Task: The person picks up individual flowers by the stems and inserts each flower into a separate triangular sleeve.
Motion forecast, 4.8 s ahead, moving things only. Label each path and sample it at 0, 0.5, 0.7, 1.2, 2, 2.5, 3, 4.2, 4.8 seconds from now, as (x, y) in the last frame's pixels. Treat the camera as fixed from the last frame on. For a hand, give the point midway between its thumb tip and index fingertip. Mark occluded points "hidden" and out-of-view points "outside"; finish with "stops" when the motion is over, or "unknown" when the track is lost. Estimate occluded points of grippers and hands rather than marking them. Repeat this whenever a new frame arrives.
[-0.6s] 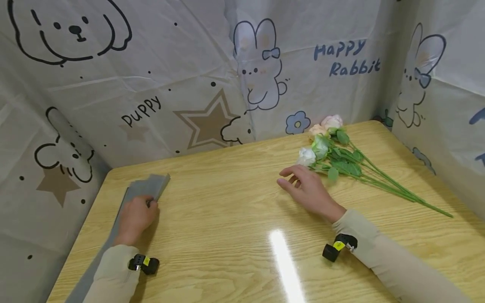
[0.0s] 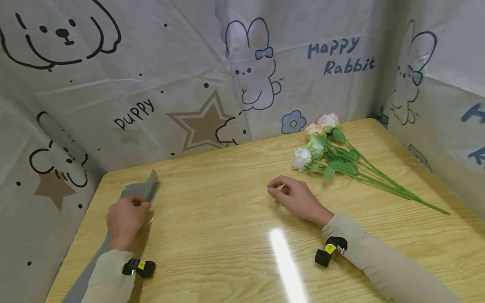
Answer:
gray translucent triangular sleeve: (117, 229) (118, 233) (122, 236) (133, 241) (172, 235) (195, 226) (205, 231) (205, 232) (210, 221)
left hand: (143, 200) (146, 193) (152, 190) (166, 185) (214, 197) (239, 201) (244, 214) (262, 200) (270, 192)
right hand: (262, 187) (265, 185) (266, 185) (266, 186) (267, 184) (271, 179) (270, 183) stops

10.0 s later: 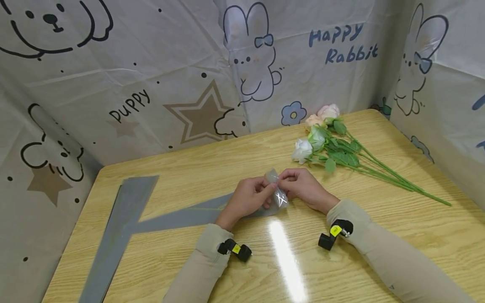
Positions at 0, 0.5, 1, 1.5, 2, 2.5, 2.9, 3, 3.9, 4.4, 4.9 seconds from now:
left hand: (268, 189) (267, 189) (269, 189) (269, 186) (273, 183) (271, 181) (271, 183) (271, 183) (269, 182) (268, 178) (267, 178)

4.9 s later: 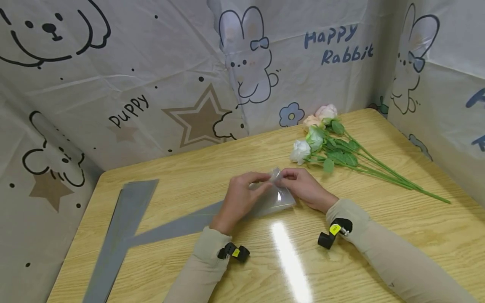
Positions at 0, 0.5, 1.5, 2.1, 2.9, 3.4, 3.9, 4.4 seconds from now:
gray translucent triangular sleeve: (210, 217) (212, 211) stops
left hand: (265, 179) (272, 186) (271, 182) (267, 179) stops
right hand: (269, 180) (267, 184) (266, 181) (267, 179) (282, 167) (301, 149) (313, 147) (309, 155)

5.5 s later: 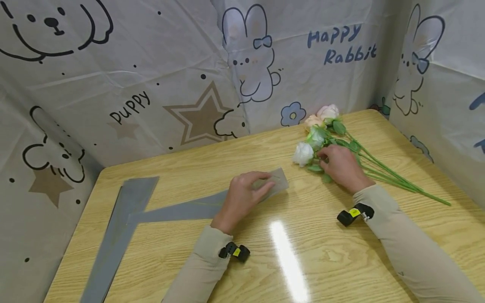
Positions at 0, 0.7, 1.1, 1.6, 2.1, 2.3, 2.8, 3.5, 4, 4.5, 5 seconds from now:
white rose with leafy stem: (335, 163) (333, 139) (341, 133) (354, 126) (354, 123) (352, 123) (345, 126) (343, 125) (333, 131) (315, 140) (305, 146)
right hand: (311, 158) (319, 135) (337, 120) (358, 107) (364, 100) (363, 102) (353, 106) (355, 109) (341, 116) (322, 128) (313, 135)

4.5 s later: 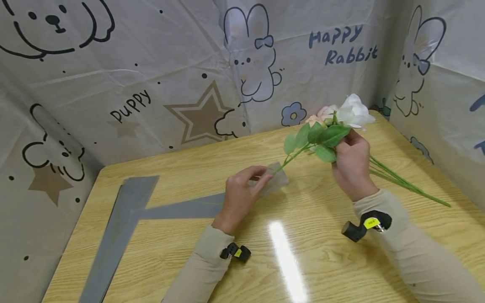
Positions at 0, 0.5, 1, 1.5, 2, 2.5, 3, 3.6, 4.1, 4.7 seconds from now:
white rose with leafy stem: (316, 140) (306, 146) (296, 154) (292, 159) (285, 164) (280, 171) (274, 177) (270, 183) (269, 182) (267, 179)
right hand: (323, 128) (314, 135) (305, 142) (301, 146) (294, 152) (287, 157) (281, 164) (280, 170) (285, 165) (287, 164)

